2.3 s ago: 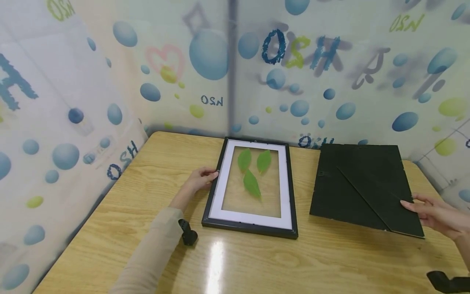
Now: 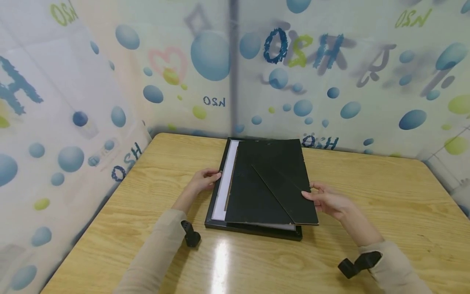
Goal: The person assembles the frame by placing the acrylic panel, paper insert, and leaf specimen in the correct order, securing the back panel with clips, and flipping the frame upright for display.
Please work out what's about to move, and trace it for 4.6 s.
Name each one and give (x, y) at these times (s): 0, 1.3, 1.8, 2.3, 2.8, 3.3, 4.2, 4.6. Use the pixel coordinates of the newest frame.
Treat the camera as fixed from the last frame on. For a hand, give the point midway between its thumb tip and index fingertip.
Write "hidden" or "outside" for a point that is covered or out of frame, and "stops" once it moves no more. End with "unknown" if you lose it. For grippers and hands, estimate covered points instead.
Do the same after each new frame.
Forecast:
black back panel with stand: (271, 180) (257, 181) stops
right hand: (299, 191) (284, 191) (284, 193) (285, 187) (288, 186) (288, 185) (287, 185) (291, 184)

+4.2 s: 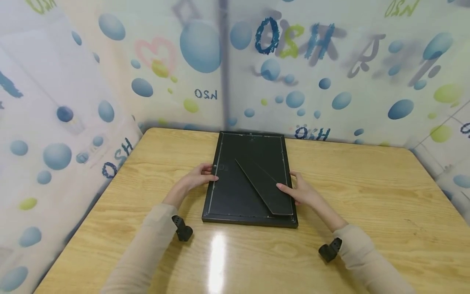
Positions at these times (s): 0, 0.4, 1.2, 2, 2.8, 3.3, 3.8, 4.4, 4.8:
left hand: (210, 171) (210, 171) (214, 182) (222, 193) (222, 195) (215, 190) (208, 188) stops

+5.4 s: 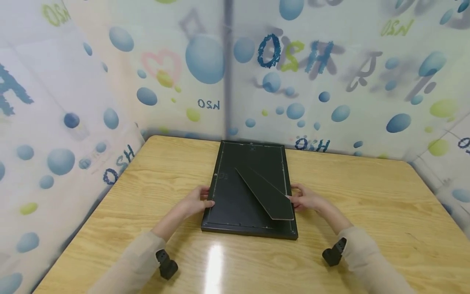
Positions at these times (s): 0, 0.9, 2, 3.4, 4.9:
black picture frame: (251, 187) (251, 189) (251, 190) (251, 187) (274, 164)
black back panel with stand: (251, 185) (251, 187) (251, 189) (251, 185) (274, 164)
left hand: (207, 196) (208, 198) (208, 198) (211, 190) (230, 160)
right hand: (283, 192) (278, 160) (261, 153) (281, 174) (309, 161)

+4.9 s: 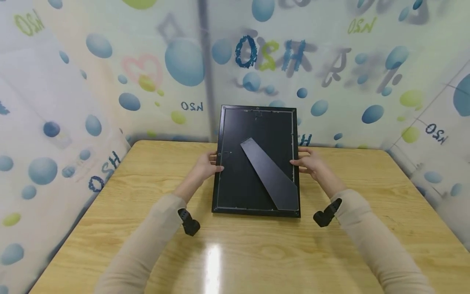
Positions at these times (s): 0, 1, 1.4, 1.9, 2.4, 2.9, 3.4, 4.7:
black picture frame: (258, 160) (269, 126) (270, 123) (271, 125) (273, 135) stops
black back panel with stand: (258, 160) (269, 128) (270, 125) (271, 127) (273, 139) stops
left hand: (215, 159) (224, 134) (225, 132) (226, 135) (225, 142) (228, 142) (228, 146) (225, 143)
right hand: (290, 155) (302, 131) (300, 134) (284, 161) (285, 180) (288, 186) (291, 181) (306, 141)

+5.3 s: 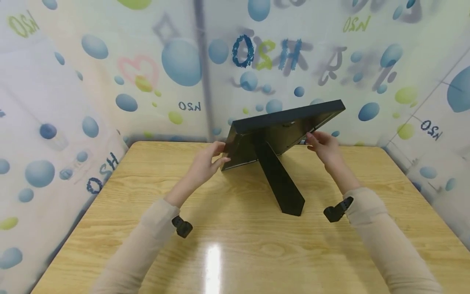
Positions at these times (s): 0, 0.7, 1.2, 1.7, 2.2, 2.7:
black picture frame: (275, 136) (285, 137) (273, 132) (273, 143) (267, 146) (262, 142)
black back panel with stand: (275, 142) (288, 155) (273, 132) (273, 143) (267, 146) (262, 142)
left hand: (225, 153) (245, 168) (267, 173) (253, 161) (212, 146) (215, 158)
right hand: (304, 133) (297, 143) (279, 158) (301, 143) (305, 130) (299, 118)

